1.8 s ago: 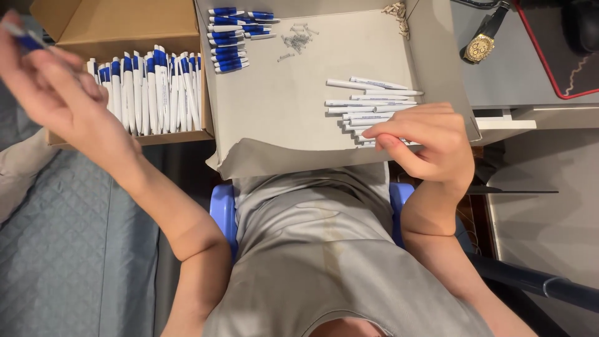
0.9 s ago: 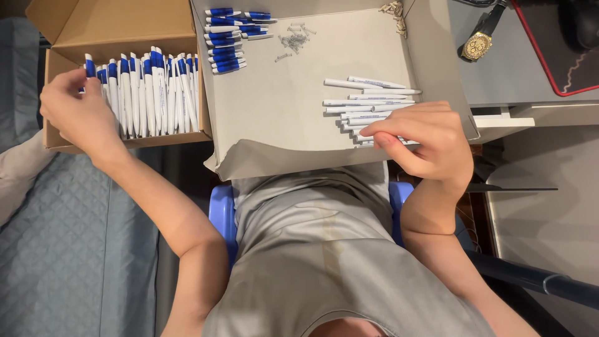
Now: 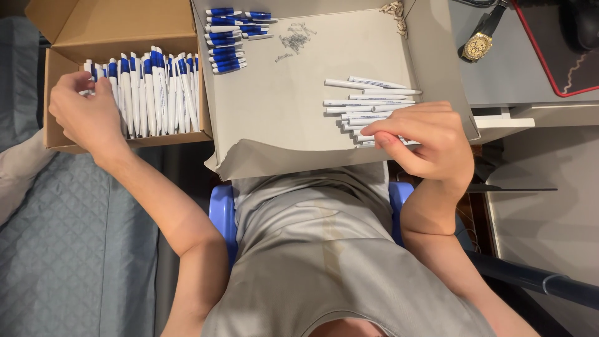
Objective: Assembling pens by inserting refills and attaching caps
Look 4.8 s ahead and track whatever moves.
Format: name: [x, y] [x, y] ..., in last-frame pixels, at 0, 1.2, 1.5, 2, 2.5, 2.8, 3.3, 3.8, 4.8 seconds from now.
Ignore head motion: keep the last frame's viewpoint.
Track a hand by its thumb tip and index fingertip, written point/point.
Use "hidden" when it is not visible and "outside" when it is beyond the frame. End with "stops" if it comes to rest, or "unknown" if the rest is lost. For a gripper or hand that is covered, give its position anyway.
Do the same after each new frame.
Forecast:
left hand: [99, 84]/[92, 78] [183, 75]/[209, 69] [242, 91]/[257, 92] [253, 96]/[263, 105] [261, 107]/[270, 120] [274, 116]/[272, 126] [266, 132]/[266, 144] [258, 140]/[255, 150] [279, 120]/[272, 119]
right hand: [379, 128]/[369, 134] [423, 104]/[390, 110] [410, 90]/[383, 103] [407, 82]/[384, 100] [381, 83]/[372, 85] [379, 89]/[374, 87] [379, 90]/[377, 89] [378, 89]/[377, 90] [377, 85]/[378, 85]

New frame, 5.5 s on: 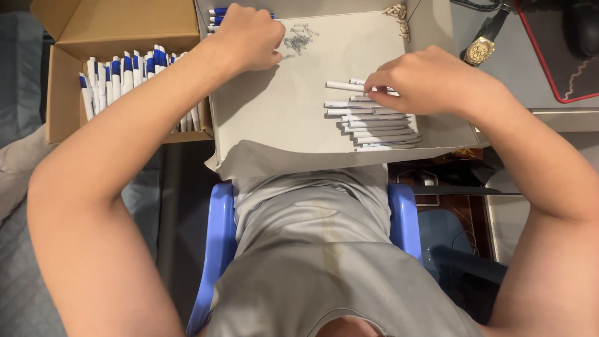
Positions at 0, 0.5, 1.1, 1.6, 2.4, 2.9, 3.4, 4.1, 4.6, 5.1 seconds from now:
left hand: [272, 52]/[263, 50] [275, 48]/[269, 46] [273, 51]/[265, 48] [270, 51]/[264, 48] [263, 45]/[265, 47] [270, 47]/[263, 45] [267, 49]/[260, 52] [270, 57]/[267, 62] [300, 84]/[297, 81] [327, 99]/[323, 92]
right hand: [375, 93]/[378, 96] [373, 97]/[375, 99] [374, 101]/[374, 102] [374, 103]/[375, 106] [374, 106]/[371, 108] [374, 106]/[371, 109] [374, 107]/[372, 110] [374, 108]/[371, 108] [367, 104]/[363, 103] [358, 110]/[369, 104]

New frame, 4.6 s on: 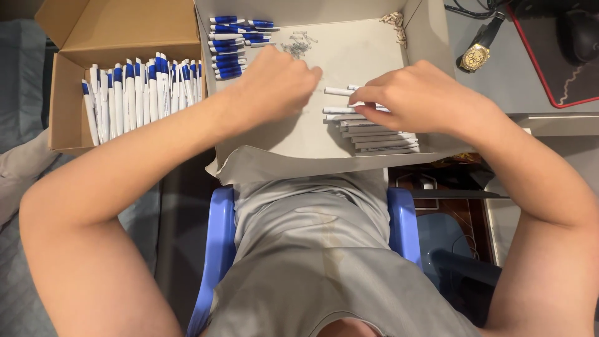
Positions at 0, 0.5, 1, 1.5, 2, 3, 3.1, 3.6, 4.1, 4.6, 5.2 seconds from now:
small metal spring: hidden [343, 103] [349, 108] [356, 105] [356, 103] [349, 109] stops
left hand: [299, 87]/[296, 84] [326, 102]/[322, 95] [345, 117]/[325, 103] [304, 110]/[313, 107] [313, 107]/[313, 109] [318, 111]/[311, 113] [316, 111]/[311, 113] [322, 111]/[310, 112] stops
right hand: [365, 107]/[361, 106] [356, 113]/[368, 107] [357, 110]/[377, 111] [368, 101]/[373, 110] [367, 98]/[371, 105] [364, 104]/[365, 108] stops

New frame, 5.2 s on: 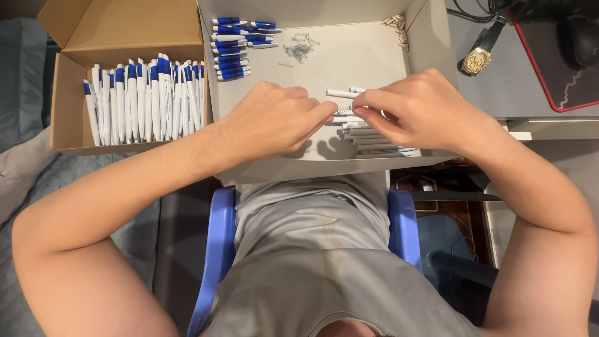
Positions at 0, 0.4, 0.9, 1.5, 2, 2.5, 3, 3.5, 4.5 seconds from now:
thin pen refill: [336, 113] [334, 112] [336, 112] [338, 119] [327, 113] [319, 113] [317, 114] [314, 114] [311, 111]
small metal spring: [349, 111] [349, 109] [352, 110] [344, 119] [333, 113] [326, 113] [323, 115] [321, 115] [318, 112]
white pen barrel: [354, 95] [354, 95] [354, 95] [354, 95] [354, 95] [357, 96] [362, 97] [364, 97] [364, 89]
left hand: [326, 118]/[310, 116] [324, 117]/[310, 115] [327, 115]/[312, 114] [338, 121]/[315, 120] [324, 114]/[316, 113] [314, 110]/[302, 112] [312, 110]/[301, 111] [311, 110]/[298, 112] [307, 110]/[297, 110]
right hand: [362, 107]/[364, 112] [363, 105]/[364, 108] [365, 105]/[368, 110] [358, 115]/[361, 119] [361, 101]/[368, 96] [372, 101]/[375, 98] [375, 91]/[380, 98] [379, 88]/[383, 96] [379, 85]/[386, 83]

